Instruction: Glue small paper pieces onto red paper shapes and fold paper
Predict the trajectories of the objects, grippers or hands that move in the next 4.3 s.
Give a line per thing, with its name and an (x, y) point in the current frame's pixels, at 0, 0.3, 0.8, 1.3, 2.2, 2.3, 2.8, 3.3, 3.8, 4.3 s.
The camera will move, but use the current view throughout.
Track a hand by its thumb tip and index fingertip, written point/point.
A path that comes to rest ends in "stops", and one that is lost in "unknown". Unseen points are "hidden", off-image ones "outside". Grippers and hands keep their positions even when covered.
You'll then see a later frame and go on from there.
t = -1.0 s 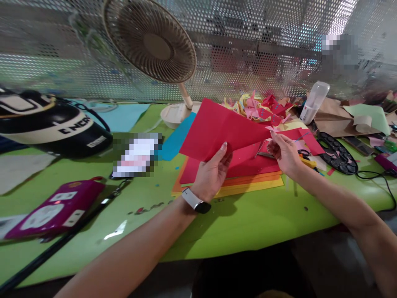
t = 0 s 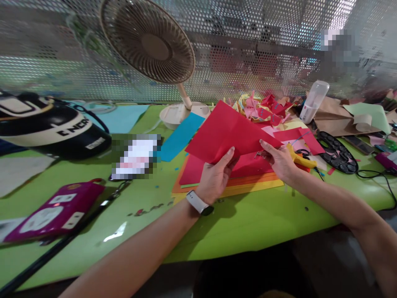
red paper sheet: (231, 135) (226, 134) (224, 137) (214, 136) (214, 136) (214, 136) (224, 135) (238, 127) (217, 122) (233, 136)
left hand: (235, 149)/(228, 145) (243, 156)/(234, 147) (242, 153)/(235, 150) (233, 149)/(225, 147) (232, 149)/(225, 146) (233, 149)/(225, 147) (242, 154)/(237, 149) (218, 138)/(214, 138) (218, 139)/(212, 137) (234, 150)/(228, 145)
right hand: (261, 142)/(263, 144) (259, 143)/(260, 145) (259, 142)/(262, 147) (284, 123)/(271, 131) (272, 131)/(271, 136) (273, 129)/(268, 139) (253, 148)/(253, 160) (261, 141)/(262, 154) (276, 128)/(271, 140) (269, 138)/(263, 124)

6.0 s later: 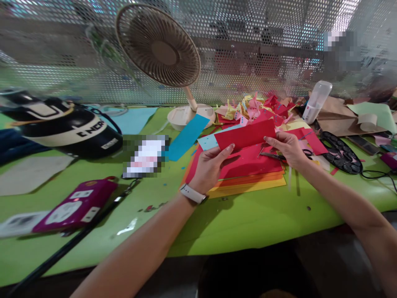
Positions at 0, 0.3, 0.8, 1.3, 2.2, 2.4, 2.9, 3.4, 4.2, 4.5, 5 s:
red paper sheet: (246, 134) (248, 137) (250, 135) (250, 138) (251, 139) (249, 139) (249, 142) (249, 143) stops
left hand: (233, 147)/(232, 146) (236, 149)/(228, 146) (241, 153)/(236, 148) (247, 159)/(246, 157) (250, 164)/(249, 160) (250, 164)/(249, 160) (252, 166)/(252, 160) (253, 166)/(252, 162) (252, 163)/(253, 164) (253, 168)/(254, 161) (253, 167)/(253, 163)
right hand: (265, 138)/(268, 142) (265, 139)/(269, 142) (264, 141)/(268, 143) (264, 140)/(265, 131) (256, 149)/(257, 150) (257, 149)/(256, 150) (256, 150)/(256, 150) (257, 146)/(257, 150) stops

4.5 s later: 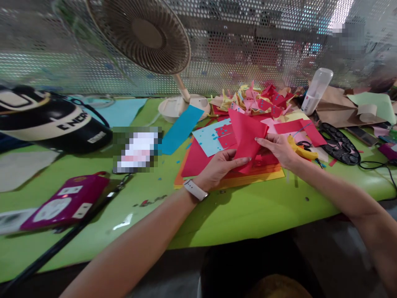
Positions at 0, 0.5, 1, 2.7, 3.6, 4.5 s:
red paper sheet: (247, 138) (247, 137) (247, 137) (244, 141) (243, 149) (243, 152)
left hand: (251, 160)/(251, 153) (251, 160)/(250, 156) (249, 159)/(250, 157) (236, 143)/(236, 145) (211, 127)/(220, 133) (213, 128)/(217, 133)
right hand: (253, 139)/(257, 144) (255, 136)/(257, 142) (256, 136)/(257, 142) (255, 141)/(260, 147) (249, 150)/(260, 158) (250, 150)/(263, 159)

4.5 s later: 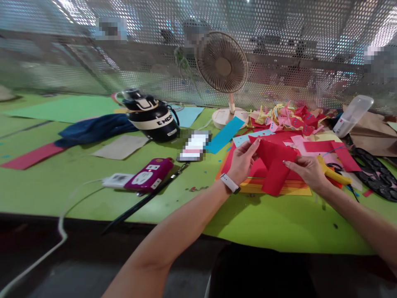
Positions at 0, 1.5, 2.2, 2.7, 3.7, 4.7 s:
red paper sheet: (276, 163) (280, 158) (280, 154) (280, 152) (273, 160) (284, 155)
left hand: (257, 139)/(257, 143) (281, 174)/(274, 168) (284, 180)/(283, 174) (284, 179)/(282, 176) (285, 169)/(278, 164) (285, 185)/(285, 175)
right hand: (284, 162)/(293, 173) (289, 152)/(290, 160) (286, 158)/(286, 163) (290, 154)/(292, 159) (286, 156)/(290, 161) (295, 148)/(300, 154)

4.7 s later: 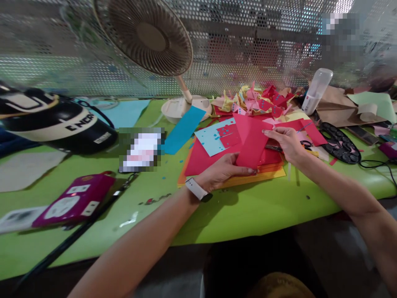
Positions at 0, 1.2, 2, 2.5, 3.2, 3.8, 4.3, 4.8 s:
red paper sheet: (252, 141) (251, 130) (255, 124) (245, 133) (245, 135) (219, 114) (223, 122) (223, 118)
yellow hot glue gun: (310, 152) (310, 152) (310, 152) (310, 152) (310, 152) (310, 152) (296, 148) (341, 145)
left hand: (257, 172)/(257, 161) (254, 157)/(252, 152) (245, 150)/(241, 139) (241, 144)/(239, 149) (227, 142)/(227, 140) (213, 131)/(209, 128) (217, 132)/(215, 132) (220, 134)/(215, 127)
right hand: (262, 132)/(269, 137) (266, 129)/(265, 131) (270, 124)/(270, 126) (254, 158)/(247, 152) (269, 125)/(270, 129) (284, 130)/(288, 135) (305, 155)/(299, 148) (345, 150)/(343, 142)

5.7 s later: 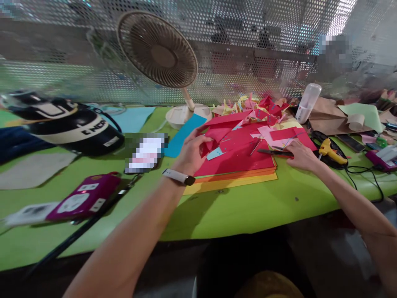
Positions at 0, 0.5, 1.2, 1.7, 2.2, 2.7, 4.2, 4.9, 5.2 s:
red paper sheet: (223, 125) (228, 141) (234, 162) (239, 159) (240, 159) (241, 161) (238, 158) (231, 161) (232, 156)
black-handled scissors: (280, 152) (270, 146) (273, 154) (273, 149) (269, 152) (270, 148) (272, 149) (266, 155) (263, 152)
right hand: (288, 159)/(283, 152) (277, 153)/(272, 146) (281, 157)/(277, 153) (277, 154)/(275, 149) (272, 156)/(272, 150) (273, 152)/(273, 148) (275, 150)/(272, 147) (270, 158)/(266, 153) (267, 155)/(264, 150)

